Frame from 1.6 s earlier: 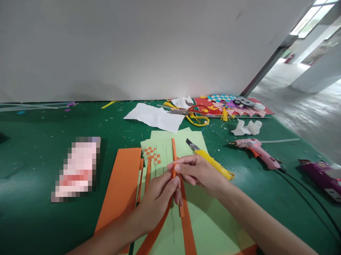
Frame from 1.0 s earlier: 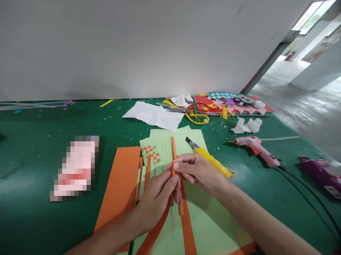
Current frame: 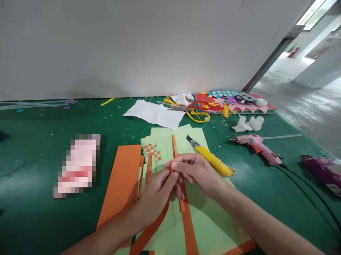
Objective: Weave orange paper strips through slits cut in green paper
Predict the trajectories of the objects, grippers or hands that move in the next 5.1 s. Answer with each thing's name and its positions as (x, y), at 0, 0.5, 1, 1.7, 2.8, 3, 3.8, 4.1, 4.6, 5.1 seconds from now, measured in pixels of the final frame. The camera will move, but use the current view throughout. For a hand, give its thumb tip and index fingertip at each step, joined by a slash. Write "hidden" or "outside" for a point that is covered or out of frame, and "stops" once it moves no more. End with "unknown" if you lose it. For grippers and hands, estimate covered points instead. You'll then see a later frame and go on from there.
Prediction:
long orange paper strip: (156, 226) (158, 225) (152, 227) (153, 228) (153, 227) (153, 226) (163, 220) (164, 218) (157, 222) (159, 220)
left hand: (179, 171)/(186, 183) (178, 170)/(185, 185) (179, 169)/(183, 188) (178, 169)/(181, 191) (178, 169)/(180, 189) (178, 169)/(180, 190) stops
right hand: (171, 164)/(168, 170) (172, 162)/(170, 170) (172, 160)/(168, 165) (171, 163)/(174, 171) (173, 162)/(175, 167) (173, 160)/(175, 166) (173, 163)/(174, 172) (173, 162)/(173, 172) (174, 159)/(177, 166) (171, 164)/(174, 170)

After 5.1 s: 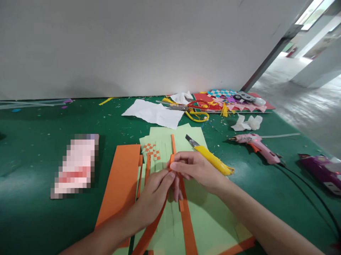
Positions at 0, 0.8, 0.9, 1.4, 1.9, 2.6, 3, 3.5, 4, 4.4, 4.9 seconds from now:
long orange paper strip: (158, 220) (165, 212) (160, 218) (157, 222) (156, 222) (157, 221) (157, 220) (156, 221) stops
left hand: (175, 170)/(179, 192) (181, 175)/(178, 193) (179, 174)/(178, 194) (177, 172)/(176, 192) stops
right hand: (170, 163)/(173, 169) (171, 161)/(181, 170) (171, 161)/(181, 171) (171, 160)/(179, 169) (170, 165)/(176, 169) (170, 164)/(174, 168) (170, 163)/(174, 169) (171, 162)/(175, 169) (172, 161)/(176, 167) (173, 160)/(176, 167) (170, 165)/(175, 169)

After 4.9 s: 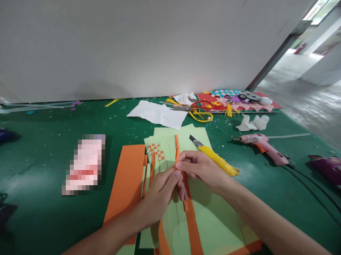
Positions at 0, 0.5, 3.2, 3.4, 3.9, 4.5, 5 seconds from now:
long orange paper strip: (161, 221) (161, 221) (167, 191) (172, 184) (172, 187) (169, 187) (175, 197)
white wireless earbud: hidden hidden (190, 113) (167, 121) (128, 134) (132, 131) (132, 131)
left hand: (180, 170)/(181, 189) (180, 170)/(180, 189) (177, 170)/(177, 189) (181, 176)/(180, 202) (180, 177)/(179, 208) (176, 170)/(178, 189) (182, 175)/(183, 201)
right hand: (175, 164)/(179, 169) (175, 162)/(181, 169) (177, 112)/(176, 114) (152, 116)/(156, 121) (129, 130)/(138, 135) (173, 165)/(175, 170) (176, 171)/(182, 174)

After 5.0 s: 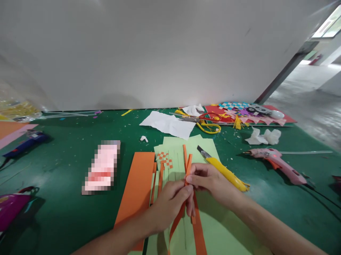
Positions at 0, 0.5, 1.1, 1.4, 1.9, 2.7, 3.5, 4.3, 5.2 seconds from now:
long orange paper strip: (183, 205) (182, 203) (181, 202) (181, 200) (183, 190) (186, 189) (185, 188) (186, 185) (186, 184)
left hand: (190, 184)/(191, 210) (189, 184)/(191, 205) (189, 185)/(191, 204) (188, 184)/(189, 202) (188, 184)/(188, 201) (196, 187)/(192, 210) (191, 184)/(191, 207) (191, 183)/(188, 203) (192, 185)/(193, 210)

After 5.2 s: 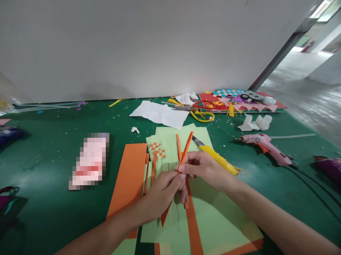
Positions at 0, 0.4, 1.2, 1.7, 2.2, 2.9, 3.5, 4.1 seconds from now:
long orange paper strip: (178, 173) (178, 172) (178, 169) (178, 169) (178, 168) (180, 166) (179, 165) (179, 163)
left hand: (184, 174)/(185, 197) (184, 173)/(185, 198) (183, 171)/(185, 192) (184, 171)/(185, 191) (183, 170)/(184, 191) (184, 170)/(185, 190) (184, 171)/(186, 189) (183, 171)/(184, 192)
right hand: (178, 170)/(182, 173) (178, 168)/(182, 173) (179, 164)/(182, 169) (179, 164)/(183, 171) (179, 163)/(182, 168) (180, 161)/(184, 167) (179, 166)/(183, 170) (178, 167)/(182, 170)

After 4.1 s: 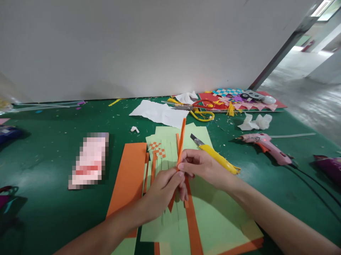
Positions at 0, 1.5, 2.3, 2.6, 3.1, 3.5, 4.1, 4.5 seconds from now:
long orange paper strip: (178, 162) (182, 156) (182, 155) (182, 155) (181, 151) (186, 148) (187, 146) (189, 143)

